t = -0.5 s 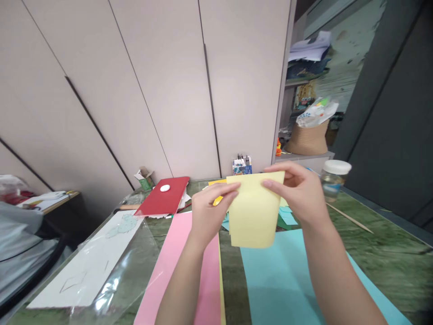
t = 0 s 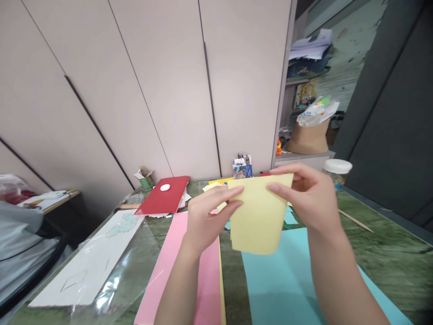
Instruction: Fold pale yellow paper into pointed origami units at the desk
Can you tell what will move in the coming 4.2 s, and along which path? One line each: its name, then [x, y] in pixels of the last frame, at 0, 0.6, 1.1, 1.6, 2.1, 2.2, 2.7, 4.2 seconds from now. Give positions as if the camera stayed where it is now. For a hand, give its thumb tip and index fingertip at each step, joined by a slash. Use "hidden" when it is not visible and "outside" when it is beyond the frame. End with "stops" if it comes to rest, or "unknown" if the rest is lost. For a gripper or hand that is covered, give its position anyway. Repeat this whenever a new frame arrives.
pale yellow paper: [258, 213] [258, 213] [250, 203] [249, 200] [252, 201] [252, 202] [249, 199] [251, 201]
left hand: [239, 203]/[246, 189] [238, 203]/[245, 190] [235, 190]/[236, 177] [236, 191]/[236, 177] [236, 196]/[237, 177] [237, 197]/[237, 177] [233, 195]/[232, 174] [234, 199]/[233, 177]
right hand: [266, 185]/[270, 174] [267, 186]/[272, 175] [257, 176]/[259, 169] [255, 175]/[257, 167] [258, 176]/[261, 167] [259, 176]/[261, 166] [259, 182]/[254, 169] [262, 182]/[259, 171]

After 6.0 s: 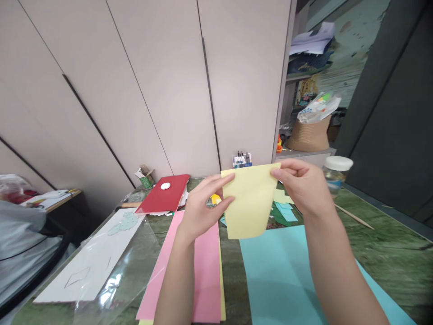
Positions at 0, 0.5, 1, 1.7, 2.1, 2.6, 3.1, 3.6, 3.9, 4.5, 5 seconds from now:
pale yellow paper: [249, 200] [248, 200] [250, 202] [250, 202] [251, 202] [249, 199] [247, 195] [247, 191] [247, 191] [247, 188] [247, 183]
left hand: [230, 198]/[233, 175] [229, 196]/[232, 175] [230, 197]/[233, 173] [229, 195]/[231, 170] [230, 196]/[232, 171] [230, 193]/[228, 169] [227, 190]/[223, 166] [226, 188]/[220, 164] [227, 190]/[221, 162] [228, 194]/[218, 160] [229, 195]/[227, 169]
right hand: [270, 170]/[270, 170] [268, 170]/[271, 169] [273, 164]/[274, 169] [269, 171]/[275, 175] [269, 169]/[274, 173] [266, 172]/[270, 175] [262, 174]/[267, 178] [263, 173]/[266, 177] [263, 173]/[265, 176] [263, 174]/[265, 178] [265, 171]/[266, 173]

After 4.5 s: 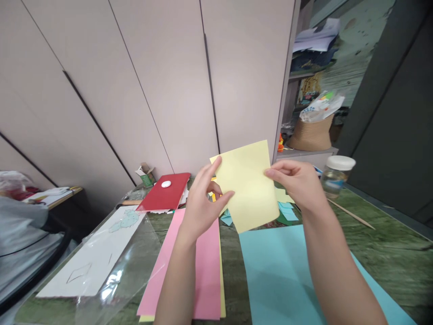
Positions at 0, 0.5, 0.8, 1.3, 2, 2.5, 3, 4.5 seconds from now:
pale yellow paper: [248, 186] [248, 181] [248, 180] [246, 178] [243, 172] [241, 169] [238, 165] [235, 160]
left hand: [228, 192]/[219, 157] [230, 192]/[228, 166] [229, 193]/[227, 164] [229, 195]/[226, 163] [229, 193]/[228, 168] [230, 195]/[227, 165] [229, 194]/[224, 161] [229, 192]/[217, 157]
right hand: [264, 172]/[266, 176] [266, 169]/[267, 171] [264, 172]/[266, 174] [263, 175]/[266, 179] [262, 176]/[263, 179] [262, 173]/[266, 180] [262, 174]/[265, 179] [259, 177]/[265, 185]

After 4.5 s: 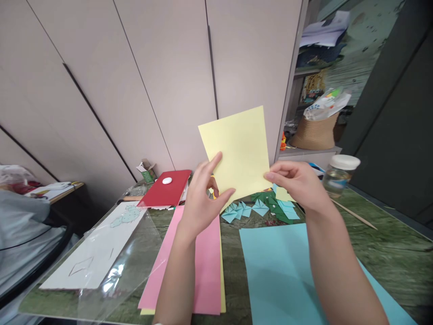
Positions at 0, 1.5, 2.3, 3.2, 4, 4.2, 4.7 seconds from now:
pale yellow paper: [239, 156] [245, 168] [250, 186] [248, 197] [237, 175] stops
left hand: [232, 189]/[220, 153] [233, 194]/[229, 159] [233, 210]/[249, 185] [227, 219]/[254, 204] [229, 205]/[236, 172] [233, 202]/[236, 172] [235, 189]/[235, 168]
right hand: [263, 174]/[268, 182] [263, 174]/[263, 176] [268, 170]/[274, 176] [268, 166]/[273, 170] [255, 179]/[261, 185] [254, 180]/[260, 186] [254, 176]/[259, 184]

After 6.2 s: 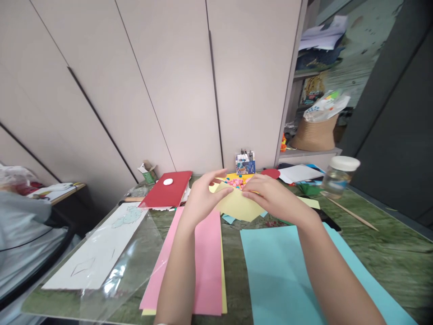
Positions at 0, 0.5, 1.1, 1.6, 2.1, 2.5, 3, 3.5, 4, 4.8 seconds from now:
pale yellow paper: [239, 204] [238, 206] [231, 194] [214, 183] [239, 191] [248, 201] [247, 201] [245, 196] [248, 194] [243, 195]
left hand: [232, 188]/[230, 171] [235, 188]/[237, 179] [214, 178]/[214, 173] [197, 174]/[194, 170] [221, 186]/[224, 181] [243, 191]/[243, 193] [233, 188]/[234, 192] [214, 185]/[216, 190] [214, 182]/[216, 180] [238, 187]/[237, 194]
right hand: [244, 192]/[247, 202] [239, 189]/[237, 193] [249, 181]/[247, 186] [266, 170]/[265, 176] [253, 178]/[252, 182] [247, 189]/[248, 192] [252, 185]/[252, 190] [260, 180]/[259, 182] [263, 178]/[262, 180] [246, 186]/[246, 190]

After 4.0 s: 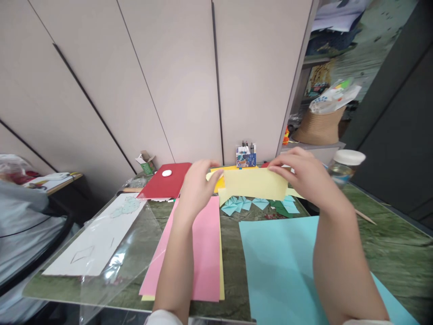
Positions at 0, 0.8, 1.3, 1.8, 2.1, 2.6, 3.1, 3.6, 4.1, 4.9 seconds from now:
pale yellow paper: [254, 184] [249, 185] [249, 182] [247, 184] [248, 183] [251, 185] [249, 187] [245, 183] stops
left hand: [219, 171]/[220, 169] [245, 177]/[242, 185] [238, 177]/[236, 184] [235, 179]/[234, 186] [235, 178]/[233, 185] [240, 177]/[238, 183] [243, 177]/[240, 183] [229, 176]/[228, 182] [238, 178]/[235, 185] [234, 177]/[232, 186]
right hand: [272, 168]/[270, 170] [253, 176]/[253, 180] [267, 173]/[266, 177] [295, 168]/[291, 172] [271, 173]/[268, 169] [260, 175]/[260, 175] [256, 174]/[254, 178] [274, 164]/[271, 167] [254, 176]/[252, 175] [271, 163]/[270, 164]

